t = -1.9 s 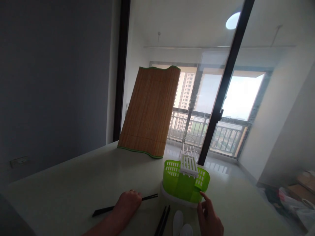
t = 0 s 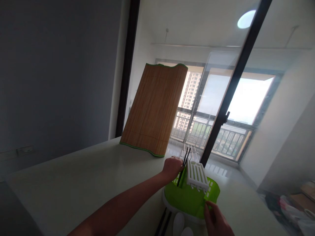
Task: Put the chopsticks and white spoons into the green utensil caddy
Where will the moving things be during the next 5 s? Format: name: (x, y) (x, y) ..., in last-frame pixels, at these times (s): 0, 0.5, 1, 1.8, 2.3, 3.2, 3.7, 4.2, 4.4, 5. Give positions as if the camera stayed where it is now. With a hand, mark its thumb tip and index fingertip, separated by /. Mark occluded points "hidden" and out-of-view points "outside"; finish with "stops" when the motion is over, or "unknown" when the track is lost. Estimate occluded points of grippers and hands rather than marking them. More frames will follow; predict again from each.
pair of black chopsticks: (160, 224) (160, 224) (160, 224) (159, 226) (157, 226) (112, 221) (145, 189) (151, 179) (157, 153) (180, 167)
left hand: (184, 168)/(181, 167) (173, 180)/(170, 181) (153, 235)/(154, 228) (155, 232)/(155, 224) (156, 232)/(154, 224) (143, 205)/(143, 209) (154, 176)/(154, 174) (156, 173)/(155, 173) (161, 150)/(160, 148) (182, 161)/(184, 158)
right hand: (206, 207)/(207, 204) (206, 211)/(207, 207) (185, 220)/(183, 221) outside/(161, 229) outside/(162, 231) outside/(163, 232) outside/(165, 230) outside/(165, 228) (166, 235)/(164, 227) (168, 230)/(166, 225)

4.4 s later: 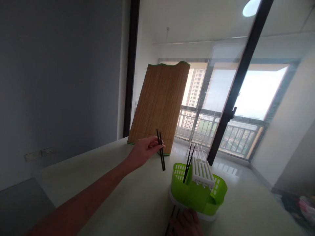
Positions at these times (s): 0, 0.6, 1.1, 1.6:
pair of black chopsticks: (161, 150) (186, 164) stops
left hand: (165, 147)/(165, 146) (188, 159)/(189, 156) (188, 162)/(187, 160) (176, 177)/(175, 177)

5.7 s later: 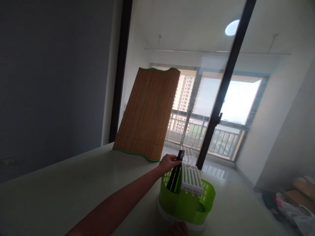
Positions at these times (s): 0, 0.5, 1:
left hand: (182, 162)/(180, 161) (182, 159)/(180, 159) (176, 158)/(174, 153)

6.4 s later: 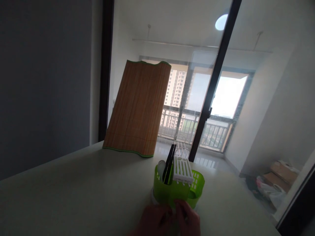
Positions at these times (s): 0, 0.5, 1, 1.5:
white spoon: hidden hidden (161, 204) (163, 164)
left hand: (171, 216)/(171, 219) outside/(177, 235) (157, 189)/(154, 193) (159, 154)/(157, 155)

